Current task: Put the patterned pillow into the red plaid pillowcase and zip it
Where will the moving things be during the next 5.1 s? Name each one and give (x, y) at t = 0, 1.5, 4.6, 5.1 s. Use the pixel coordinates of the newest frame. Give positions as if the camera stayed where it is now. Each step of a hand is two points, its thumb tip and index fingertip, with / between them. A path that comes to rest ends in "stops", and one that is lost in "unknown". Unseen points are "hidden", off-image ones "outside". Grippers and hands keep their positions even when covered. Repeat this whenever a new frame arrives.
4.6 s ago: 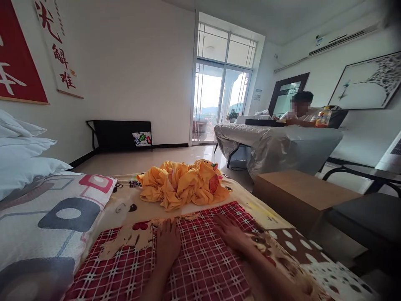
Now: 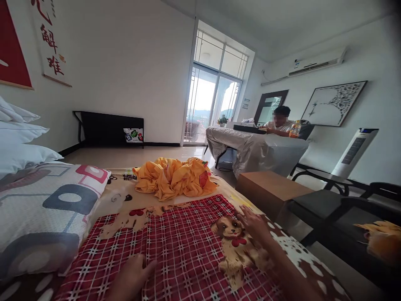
left hand: (151, 259)/(145, 274) (161, 212)/(165, 208) unknown
right hand: (239, 219)/(238, 212) (203, 203)/(204, 198) unknown

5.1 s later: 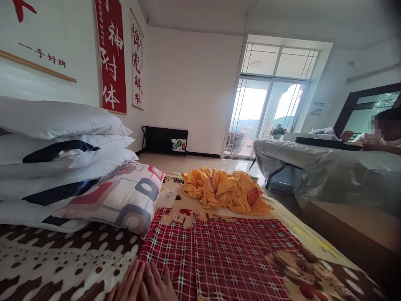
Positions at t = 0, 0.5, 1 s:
right hand: (139, 292)/(137, 277) (164, 255)/(160, 240) (175, 220)/(177, 212)

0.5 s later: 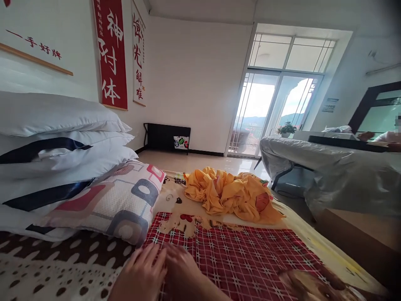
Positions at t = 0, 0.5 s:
right hand: (160, 274)/(155, 254) (174, 228)/(176, 218)

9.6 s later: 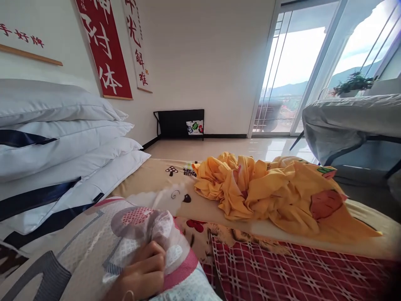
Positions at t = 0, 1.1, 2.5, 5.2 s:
patterned pillow: (103, 255) outside outside (142, 293)
red plaid pillowcase: (291, 272) (291, 272) outside (292, 277)
left hand: (172, 276)/outside (206, 297)/(218, 291) outside (153, 259)/(161, 254)

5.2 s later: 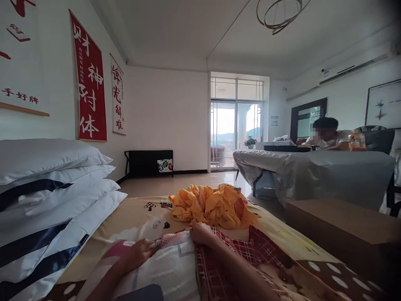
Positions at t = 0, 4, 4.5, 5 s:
patterned pillow: (154, 272) (165, 290) (150, 284) hidden
red plaid pillowcase: (238, 263) (140, 235) (150, 236) (152, 233)
left hand: (160, 245)/(160, 251) (158, 243)/(164, 243) (185, 236)/(190, 236) (160, 254)/(166, 251)
right hand: (192, 234)/(191, 235) (183, 292)/(183, 254) (179, 297)/(169, 269) unknown

